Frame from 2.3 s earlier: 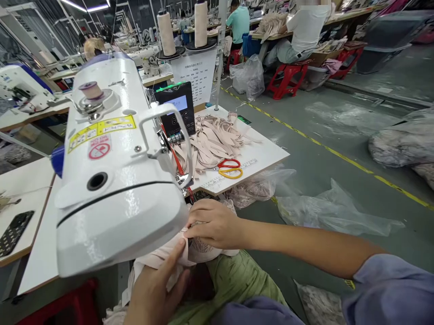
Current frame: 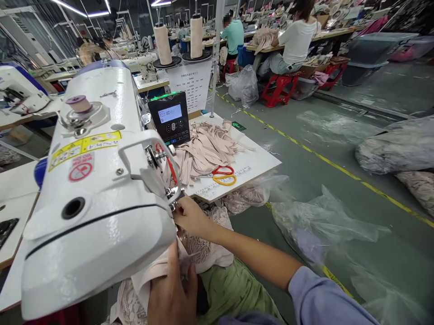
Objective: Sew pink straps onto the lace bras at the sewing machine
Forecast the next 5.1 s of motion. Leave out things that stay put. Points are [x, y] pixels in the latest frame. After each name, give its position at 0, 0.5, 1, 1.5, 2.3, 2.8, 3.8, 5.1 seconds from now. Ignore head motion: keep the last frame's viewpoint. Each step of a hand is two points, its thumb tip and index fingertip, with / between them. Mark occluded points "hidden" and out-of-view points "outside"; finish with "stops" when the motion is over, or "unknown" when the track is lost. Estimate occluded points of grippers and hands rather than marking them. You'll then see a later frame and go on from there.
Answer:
pale pink lace bra: [201, 249] [198, 260] [214, 273] [201, 265] [204, 256] [193, 274] [188, 278] [189, 272]
red and yellow handled scissors: [221, 175] [221, 175] [221, 175] [221, 175] [220, 174] [238, 244] [223, 302] [219, 195]
left hand: [183, 263]/[170, 237] [186, 271]/[153, 255] outside/[198, 312] [185, 290]/[194, 309] [176, 286]/[178, 301] [163, 296]/[174, 295] [160, 302]/[170, 307] [158, 296]/[171, 298]
right hand: [168, 215]/[162, 204] [183, 240]/[183, 227] [211, 302]/[212, 304] [197, 288]/[186, 283] [221, 195]/[211, 192] [235, 250]/[226, 235] outside/[211, 305] [220, 215]/[218, 202]

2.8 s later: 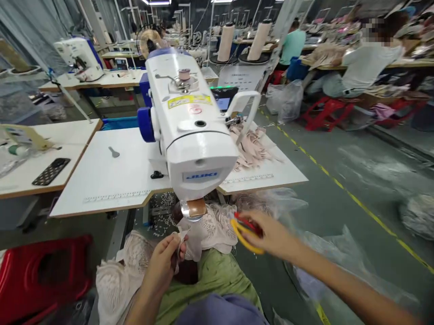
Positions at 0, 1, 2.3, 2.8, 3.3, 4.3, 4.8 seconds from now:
pale pink lace bra: [207, 230] [201, 232] [203, 228] [207, 232] [212, 237] [208, 219] [211, 216]
red and yellow handled scissors: [244, 230] [221, 265] [238, 187] [242, 168] stops
left hand: [181, 235]/[186, 241] [178, 239]/[181, 248] [177, 234]/[183, 243] [193, 251]/[190, 241] [191, 253]/[197, 236] [197, 228]/[195, 204] [199, 226]/[196, 201]
right hand: [244, 229]/[239, 216] [230, 283]/[215, 258] [240, 197]/[239, 188] [216, 219]/[216, 224] [219, 231]/[204, 235] unknown

